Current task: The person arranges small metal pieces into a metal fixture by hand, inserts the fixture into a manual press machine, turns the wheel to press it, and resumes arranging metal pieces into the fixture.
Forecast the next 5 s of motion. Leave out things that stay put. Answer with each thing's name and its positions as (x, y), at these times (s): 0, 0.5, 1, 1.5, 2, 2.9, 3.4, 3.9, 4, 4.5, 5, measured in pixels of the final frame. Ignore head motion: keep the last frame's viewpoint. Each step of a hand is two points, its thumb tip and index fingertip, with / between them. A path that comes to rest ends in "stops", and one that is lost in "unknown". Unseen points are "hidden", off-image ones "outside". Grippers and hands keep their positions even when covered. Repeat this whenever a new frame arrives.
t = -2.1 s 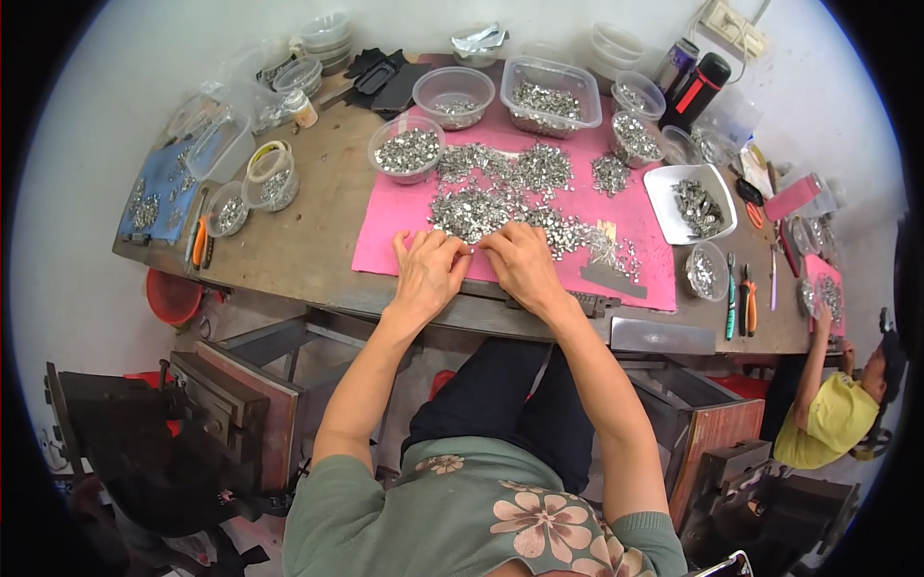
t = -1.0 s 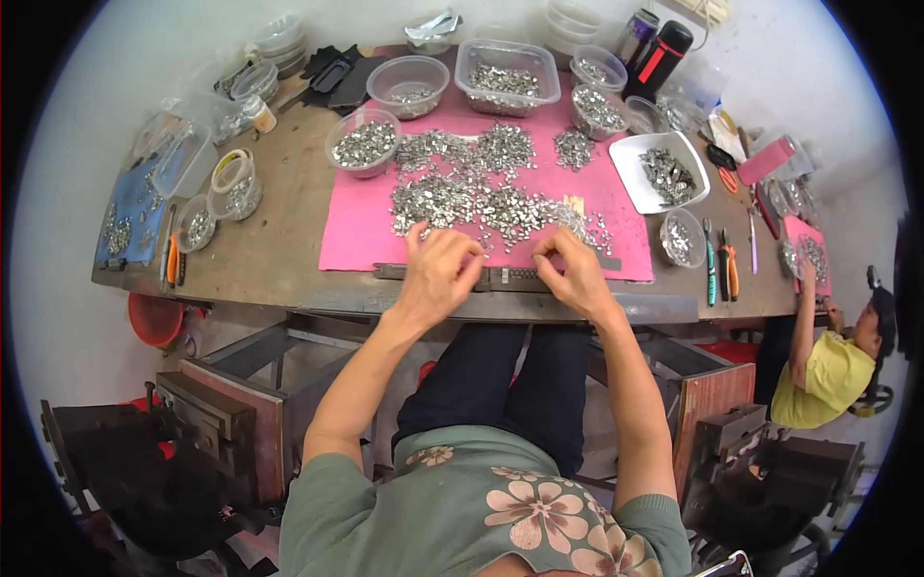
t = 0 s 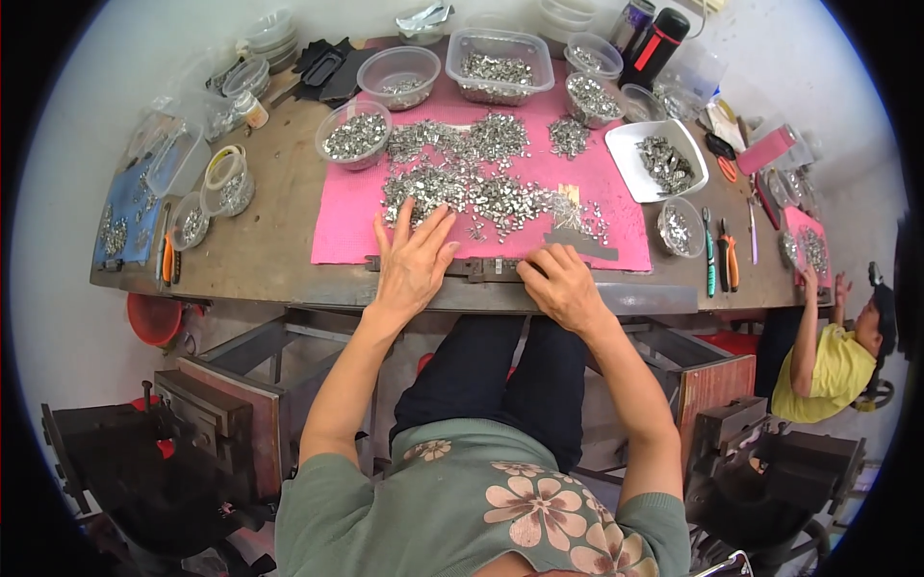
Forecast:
left hand: (452, 246)/(450, 217) (460, 263)/(449, 226) (435, 250)/(432, 230) (430, 228)/(428, 223) (429, 227)/(426, 224) (527, 269)/(524, 263) (444, 222)/(444, 218) (429, 227)/(427, 223) (432, 225)/(428, 222) (439, 225)/(436, 225) (526, 269)/(525, 263)
right hand: (531, 277)/(527, 266) (546, 277)/(540, 264) (504, 242)/(495, 231) (460, 224)/(454, 218) (531, 254)/(534, 249) (553, 262)/(554, 255) (550, 265)/(549, 259) unknown

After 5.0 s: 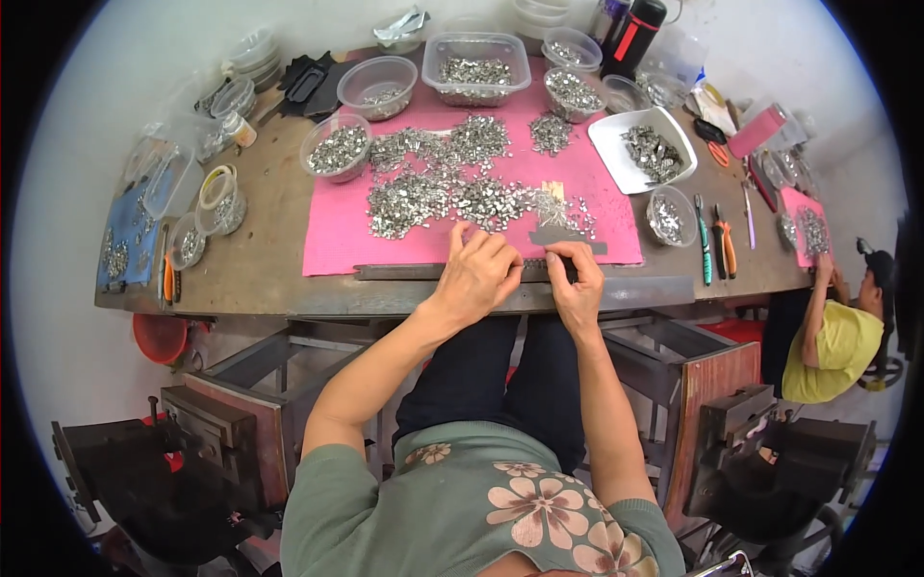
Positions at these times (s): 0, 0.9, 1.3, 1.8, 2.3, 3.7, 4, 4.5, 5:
left hand: (515, 269)/(513, 263) (470, 271)/(463, 257) (474, 287)/(461, 277) (474, 284)/(461, 274) (463, 264)/(453, 232) (473, 236)/(472, 228) (476, 238)/(472, 232) (490, 271)/(485, 261) (488, 222)/(489, 217)
right hand: (550, 255)/(552, 248) (520, 268)/(534, 250) (544, 288)/(552, 266) (549, 285)/(555, 261) (515, 240)/(512, 221) (527, 234)/(526, 226) (524, 231)/(526, 226) (501, 262)/(503, 257) (511, 231)/(516, 226)

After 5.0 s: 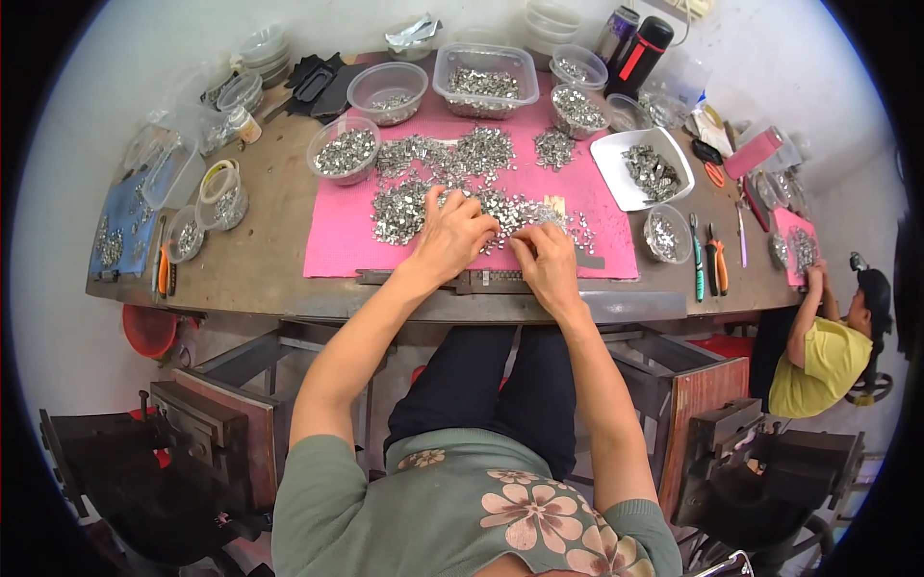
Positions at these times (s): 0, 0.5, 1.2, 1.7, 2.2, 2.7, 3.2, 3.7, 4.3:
left hand: (489, 232)/(491, 227) (488, 235)/(491, 229) (498, 274)/(496, 266) (496, 283)/(497, 267) stops
right hand: (512, 242)/(517, 238) (511, 240)/(518, 237) (518, 269)/(520, 266) (520, 267)/(519, 262) (517, 246)/(514, 240) (509, 243)/(513, 240) (524, 272)/(525, 268) (518, 234)/(519, 230) (527, 272)/(530, 269)

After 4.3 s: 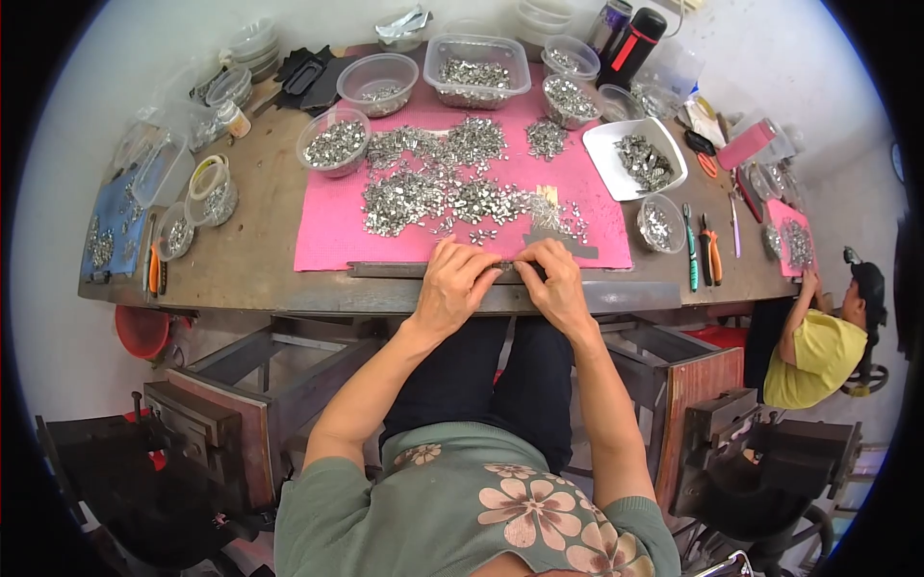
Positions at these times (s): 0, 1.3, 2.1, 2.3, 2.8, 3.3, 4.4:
left hand: (494, 271)/(495, 257) (459, 236)/(458, 233) (492, 243)/(487, 236) (487, 241)/(485, 235) (492, 243)/(489, 237) (507, 262)/(504, 257) (522, 268)/(517, 258)
right hand: (520, 263)/(522, 259) (533, 241)/(528, 234) (507, 240)/(502, 235) (506, 241)/(502, 235) (506, 241)/(505, 236) (539, 245)/(545, 241) (534, 259)/(537, 257)

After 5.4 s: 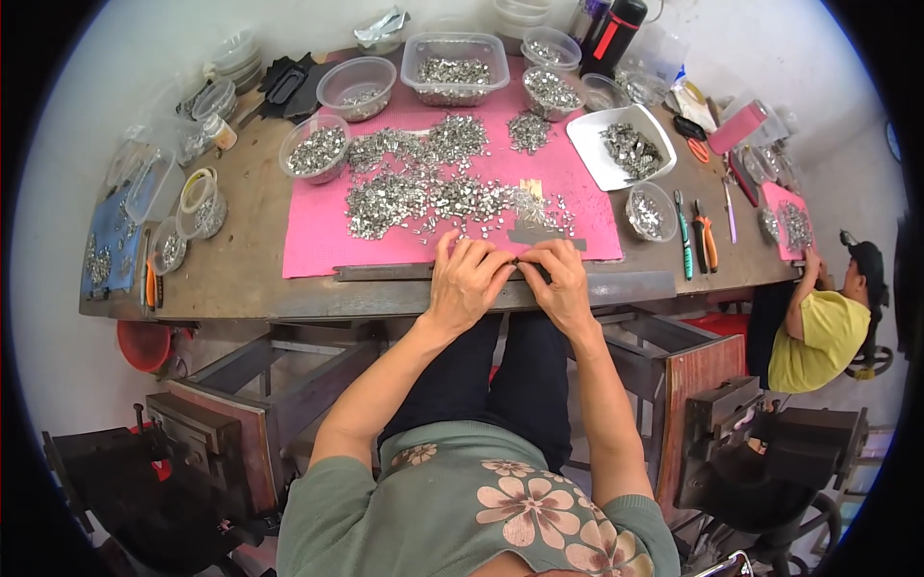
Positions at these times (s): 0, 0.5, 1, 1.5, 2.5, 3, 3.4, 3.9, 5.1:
dark hinged metal fixture: (452, 271) (452, 271) (448, 268) (450, 272) (501, 279) (508, 276) (503, 283) stops
left hand: (509, 267)/(508, 254) (504, 263)/(504, 255) (413, 271)/(402, 254) (375, 292)/(366, 251) (485, 285)/(495, 260) (489, 286)/(496, 257) (488, 290)/(496, 264) (491, 293)/(499, 265) unknown
right hand: (524, 263)/(527, 255) (518, 257)/(520, 251) (522, 256)/(523, 249) (532, 249)/(532, 244) (550, 272)/(543, 277) (550, 273)/(544, 281) (558, 228)/(557, 226) (539, 159)/(540, 158) (526, 275)/(527, 268)

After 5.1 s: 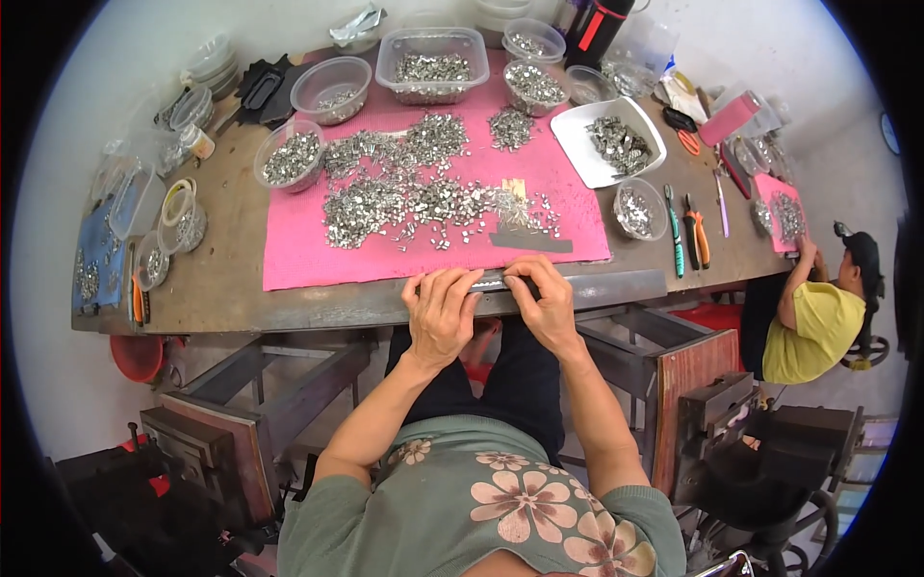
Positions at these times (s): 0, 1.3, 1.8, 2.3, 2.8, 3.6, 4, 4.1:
dark hinged metal fixture: (482, 284) (469, 288) (469, 288) (469, 288) (469, 288) (472, 288) (464, 284) (464, 284)
right hand: (510, 279)/(510, 272) (474, 166)/(477, 163) (503, 248)/(511, 247) (503, 251)/(509, 247) (509, 247)/(510, 243) (512, 256)/(512, 249) (495, 280)/(494, 272) (492, 278)/(491, 271)

